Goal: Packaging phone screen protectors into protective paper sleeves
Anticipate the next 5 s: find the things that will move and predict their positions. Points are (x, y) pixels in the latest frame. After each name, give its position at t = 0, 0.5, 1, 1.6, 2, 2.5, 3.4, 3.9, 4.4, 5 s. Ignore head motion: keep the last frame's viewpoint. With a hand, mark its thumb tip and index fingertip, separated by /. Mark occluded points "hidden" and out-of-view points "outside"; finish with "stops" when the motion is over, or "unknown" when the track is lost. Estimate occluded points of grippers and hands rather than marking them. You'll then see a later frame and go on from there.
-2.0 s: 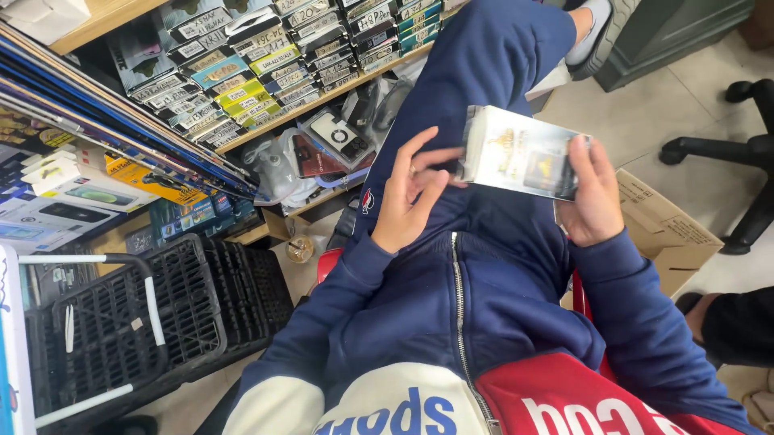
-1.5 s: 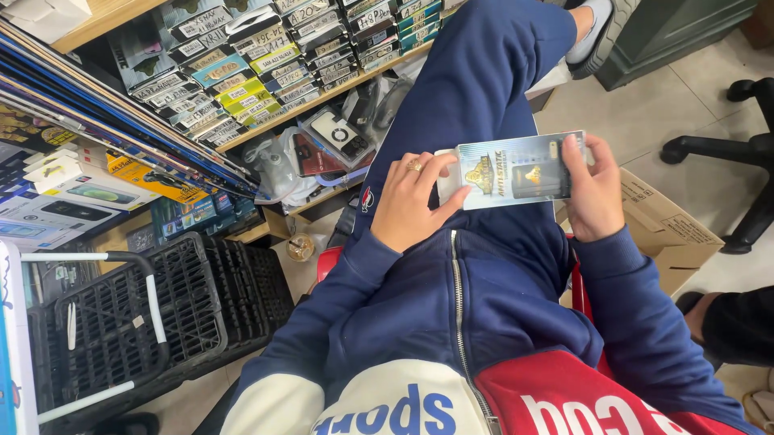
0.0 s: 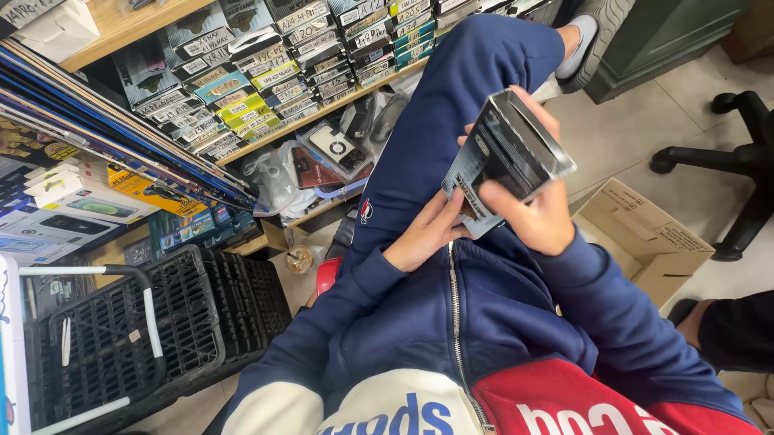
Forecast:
screen protector retail box: (505, 160) (588, 142) (718, 149) (599, 280) hidden hidden hidden hidden hidden hidden
stack of white paper sleeves: hidden (465, 193) (471, 189) (435, 198) (450, 195) (443, 201) (423, 200) (424, 193) (436, 191) (435, 195)
single white paper sleeve: hidden hidden hidden hidden hidden (444, 201) (463, 185) (454, 200) (453, 210) (460, 203)
black screen protector with gold print: hidden hidden hidden hidden hidden hidden hidden hidden (473, 160) (491, 145)
left hand: (459, 193)/(477, 193) (463, 194)/(473, 171) (435, 178)/(427, 170) (439, 183)/(434, 171) (471, 210)/(463, 177) (455, 200)/(439, 167) (423, 178)/(439, 168) (449, 194)/(442, 195) (467, 213)/(456, 196) (463, 209)/(457, 195)
right hand: (481, 186)/(514, 96) (628, 149)/(577, 95) outside/(755, 98) (596, 264)/(592, 267) (589, 264)/(593, 267) (475, 156)/(483, 126) (508, 143)/(519, 144) (490, 146)/(474, 149) (475, 165)/(479, 166) (484, 142)/(492, 156)

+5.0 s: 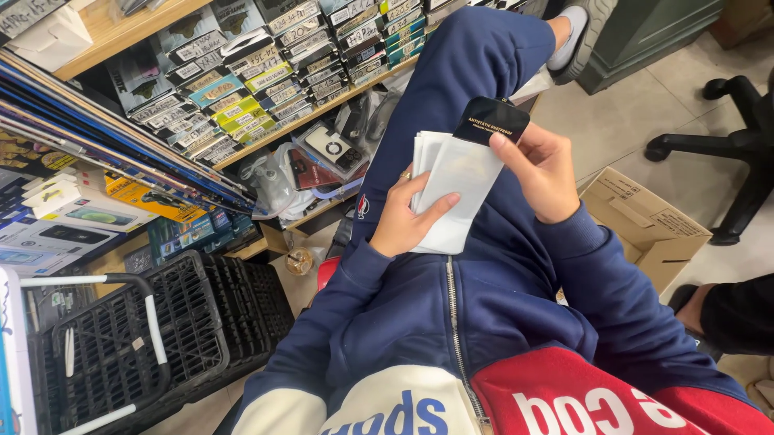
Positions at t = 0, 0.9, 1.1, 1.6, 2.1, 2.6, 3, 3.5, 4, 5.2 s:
single white paper sleeve: (456, 195) (453, 190) (448, 201) (440, 204) (440, 204) (438, 202) (438, 203) (440, 204) (440, 202) (429, 194)
black screen protector with gold print: (484, 135) (554, 111) (488, 134) (468, 135) (470, 135) (469, 132) (472, 131) (475, 134) (473, 137) (456, 120)
left hand: (459, 200)/(453, 187) (448, 183)/(452, 179) (444, 182)/(451, 180) (432, 172)/(436, 194) (425, 174)/(429, 192) (423, 173)/(426, 193) (424, 173)/(430, 192) (433, 169)/(440, 185) (432, 171)/(439, 183) (410, 170)/(419, 169)
right hand: (477, 132)/(485, 146) (598, 92)/(572, 90) (524, 118)/(516, 120) (468, 158)/(447, 127) (502, 133)/(510, 85) (499, 137)/(496, 92) (449, 180)/(423, 158) (458, 172)/(438, 142) (507, 129)/(521, 80) (472, 162)/(451, 136)

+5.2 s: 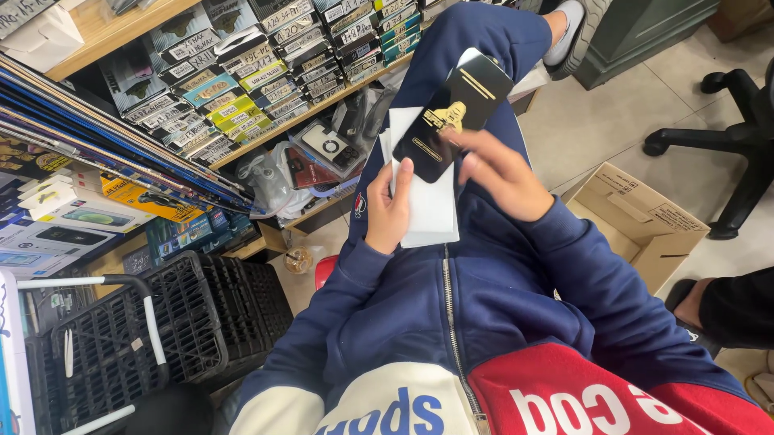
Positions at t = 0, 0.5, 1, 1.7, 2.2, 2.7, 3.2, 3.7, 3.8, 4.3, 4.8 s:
black screen protector with gold print: (452, 116) (469, 129) (472, 133) (463, 126) (447, 122) (447, 115) (462, 129) (469, 134) (470, 134) (474, 132) (468, 133)
left hand: (406, 168)/(416, 167) (428, 166)/(436, 177) (425, 169)/(437, 172) (419, 167)/(425, 174) (403, 164)/(417, 165) (399, 161)/(410, 182) (411, 168)/(420, 183) (416, 171)/(423, 186) stops
right hand: (468, 159)/(447, 133) (447, 175)/(439, 128) (504, 121)/(526, 73) (492, 131)/(511, 77) (473, 153)/(468, 104) (459, 181)/(430, 166) (465, 165)/(453, 121) (488, 139)/(491, 88) (481, 145)/(487, 93) (458, 183)/(432, 157) (495, 131)/(512, 76)

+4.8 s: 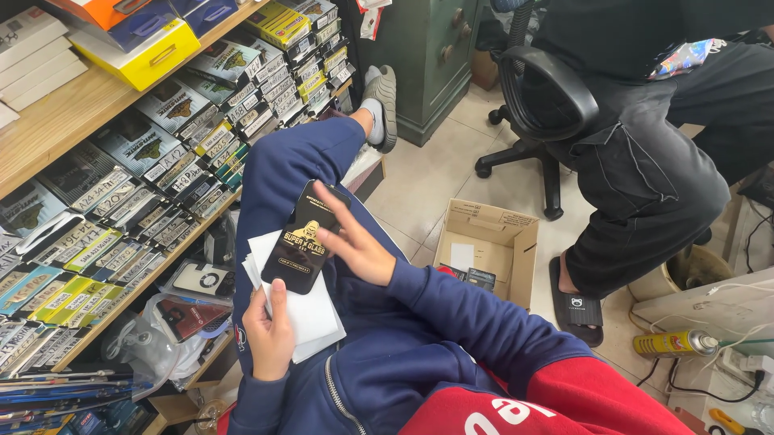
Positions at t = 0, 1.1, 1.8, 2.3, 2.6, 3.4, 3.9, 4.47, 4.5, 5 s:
black screen protector with gold print: (305, 237) (292, 229) (285, 228) (301, 234) (302, 233) (302, 231) (297, 227) (293, 228) (291, 227) (299, 232)
left hand: (278, 285)/(290, 290) (265, 286)/(282, 285) (262, 284)/(279, 280) (277, 278)/(294, 289) (275, 281)/(292, 289) (276, 284)/(291, 287) (273, 283)/(289, 280) (268, 283)/(283, 277) (267, 282)/(283, 278) (271, 282)/(275, 310)
right hand: (319, 232)/(316, 185) (304, 286)/(278, 271) (305, 291)/(280, 293) (311, 249)/(293, 214) (299, 283)/(269, 264) (315, 246)/(296, 214) (302, 279)/(271, 260) (302, 293)/(272, 273) (302, 300)/(271, 280) (313, 237)/(309, 193)

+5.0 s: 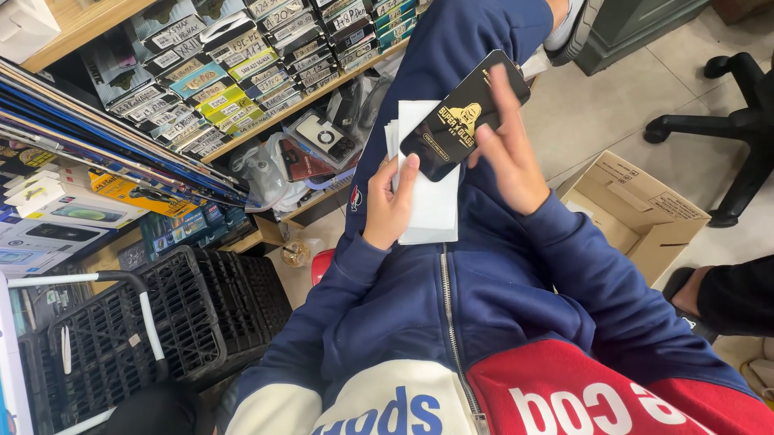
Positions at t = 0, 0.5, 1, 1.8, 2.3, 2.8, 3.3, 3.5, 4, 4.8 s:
black screen protector with gold print: (464, 116) (466, 120) (468, 119) (454, 111) (448, 106) (466, 119) (468, 121) (472, 128) (475, 146) (527, 90)
left hand: (412, 160)/(403, 190) (418, 160)/(425, 180) (417, 162)/(427, 168) (404, 163)/(415, 163) (398, 159)/(413, 162) (411, 162)/(422, 176) (415, 163)/(421, 184) (423, 162)/(426, 186) (426, 164)/(426, 187) (437, 172)/(437, 179)
right hand: (479, 128)/(496, 72) (464, 141)/(460, 92) (441, 174)/(420, 139) (502, 120)/(514, 70) (448, 183)/(422, 172) (447, 170)/(431, 131) (510, 109)/(550, 64) (482, 125)/(482, 106) (477, 135)/(474, 129) (540, 91)/(531, 96)

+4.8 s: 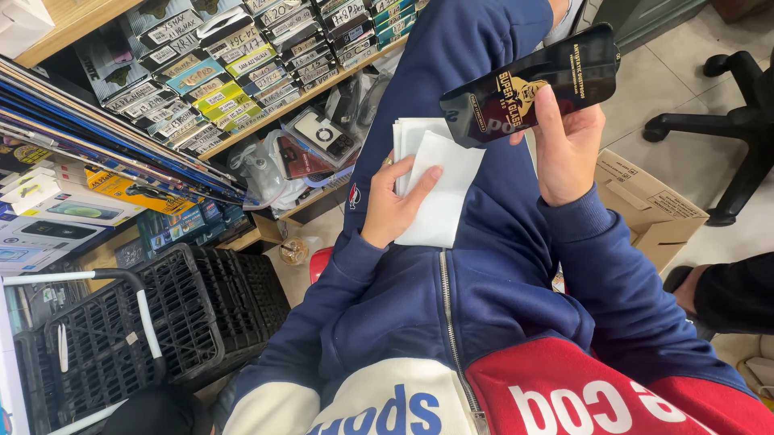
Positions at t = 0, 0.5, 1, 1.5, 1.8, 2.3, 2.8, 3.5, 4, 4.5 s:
screen protector retail box: hidden hidden hidden hidden (570, 262) (568, 269) (582, 233) hidden hidden hidden
single white paper sleeve: (438, 190) (438, 190) (447, 196) (438, 198) (434, 199) (434, 199) (430, 205) (439, 190) (444, 158) (472, 142)
black screen protector with gold print: (530, 87) (531, 88) (496, 124) (463, 135) (454, 133) (452, 135) (453, 137) (476, 117) (474, 99) hidden
left hand: (439, 169)/(439, 176) (435, 168)/(434, 183) (446, 173)/(441, 175) (437, 175)/(432, 173) (435, 173)/(432, 181) (433, 171)/(429, 181) (425, 180)/(421, 182) (424, 177)/(429, 179) stops
right hand: (544, 89)/(534, 93) (541, 89)/(532, 103) (508, 105)/(498, 126) (666, 98)/(636, 96) (596, 245)/(596, 246) (591, 279)/(559, 277) (613, 220)/(612, 218) (507, 97)/(518, 64) (471, 135)/(490, 85) (503, 116)/(517, 80)

